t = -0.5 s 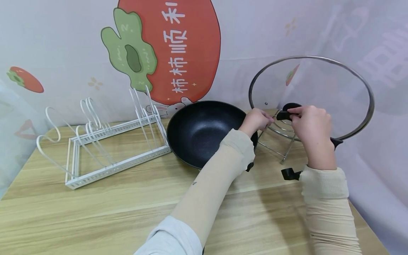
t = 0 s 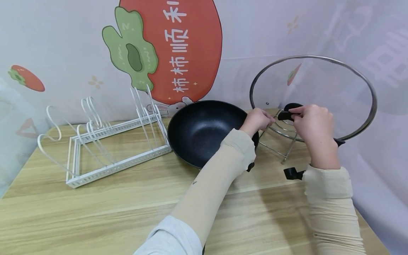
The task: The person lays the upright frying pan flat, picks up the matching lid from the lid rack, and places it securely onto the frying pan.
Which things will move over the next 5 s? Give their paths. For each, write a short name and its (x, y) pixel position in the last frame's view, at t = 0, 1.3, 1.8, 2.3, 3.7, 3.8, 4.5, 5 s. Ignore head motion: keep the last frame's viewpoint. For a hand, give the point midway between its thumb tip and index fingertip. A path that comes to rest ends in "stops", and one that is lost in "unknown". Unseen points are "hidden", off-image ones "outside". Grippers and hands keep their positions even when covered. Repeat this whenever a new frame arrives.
glass pan lid with black knob: (313, 99) (315, 106) (318, 109) (319, 112) (322, 114) stops
chrome wire lid rack: (280, 138) (278, 145) (280, 147) (279, 149) stops
left hand: (275, 123) (274, 130) (275, 133) (275, 135) (278, 136) stops
right hand: (293, 113) (294, 120) (295, 123) (296, 125) (296, 128) stops

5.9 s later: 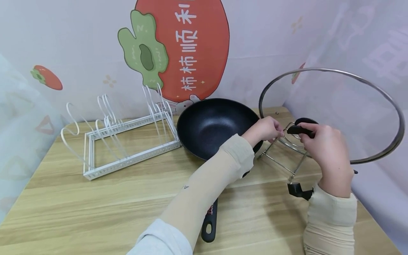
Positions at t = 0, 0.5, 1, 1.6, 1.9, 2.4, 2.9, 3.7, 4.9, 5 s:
glass pan lid with black knob: (331, 115) (331, 117) (331, 116) (333, 114) (338, 112) (342, 106) (348, 99) (353, 86) (350, 72) (348, 71)
left hand: (285, 137) (285, 138) (285, 138) (285, 137) (285, 137) (285, 137) (283, 137) (274, 122) (260, 104) (259, 103)
right hand: (302, 130) (301, 130) (303, 130) (307, 128) (311, 127) (316, 122) (322, 118) (329, 111) (323, 103) (321, 102)

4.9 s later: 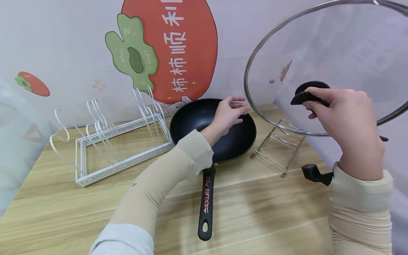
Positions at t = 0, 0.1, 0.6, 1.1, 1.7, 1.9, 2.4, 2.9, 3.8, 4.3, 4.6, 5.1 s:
glass pan lid with black knob: (330, 68) (329, 67) (323, 65) (316, 62) (305, 62) (299, 62) (291, 64) (282, 65) (270, 68) (260, 73) (257, 72) (252, 72)
left hand: (249, 102) (249, 101) (243, 99) (237, 98) (230, 96) (227, 97) (221, 98) (214, 99) (206, 103) (201, 106) (199, 107) (196, 108)
right hand: (308, 98) (306, 98) (298, 95) (290, 92) (284, 91) (282, 92) (274, 92) (268, 91) (258, 93) (251, 97) (248, 96) (244, 92)

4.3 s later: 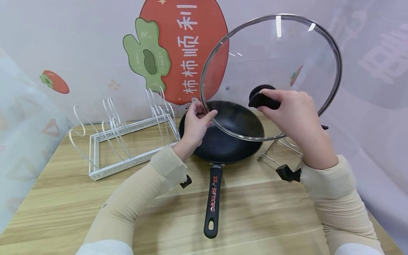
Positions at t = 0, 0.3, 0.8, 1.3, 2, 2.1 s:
glass pan lid with black knob: (271, 77) (267, 76) (262, 76) (257, 76) (250, 78) (250, 77)
left hand: (212, 107) (209, 108) (207, 109) (203, 110) (200, 117) (199, 117)
right hand: (261, 99) (258, 98) (254, 95) (251, 92) (247, 92) (246, 92)

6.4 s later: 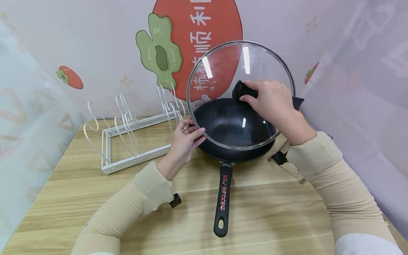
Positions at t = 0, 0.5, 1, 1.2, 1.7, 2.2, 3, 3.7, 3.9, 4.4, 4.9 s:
glass pan lid with black knob: (242, 95) (240, 97) (239, 101) (238, 102) (238, 104) (237, 105) (236, 108) (236, 111) stops
right hand: (244, 89) (242, 89) (240, 91) (240, 92) (241, 91) (239, 91) (238, 92) (237, 94) stops

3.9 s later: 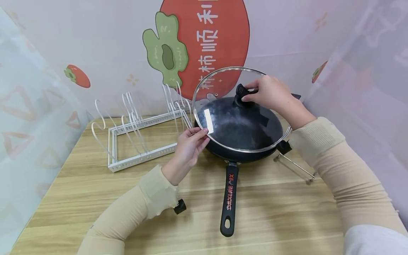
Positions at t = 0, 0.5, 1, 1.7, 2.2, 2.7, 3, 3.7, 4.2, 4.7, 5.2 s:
glass pan lid with black knob: (242, 109) (242, 109) (241, 112) (241, 113) (240, 114) (239, 116) (239, 117) (237, 118) (238, 120) (238, 122) (237, 123)
left hand: (204, 130) (205, 131) (204, 132) (204, 132) (205, 133) (203, 134) (203, 133) (202, 134) (202, 136) stops
right hand: (243, 93) (243, 92) (242, 94) (242, 95) (242, 96) (240, 98) (241, 100) (240, 101) (239, 103) (239, 105) (240, 107)

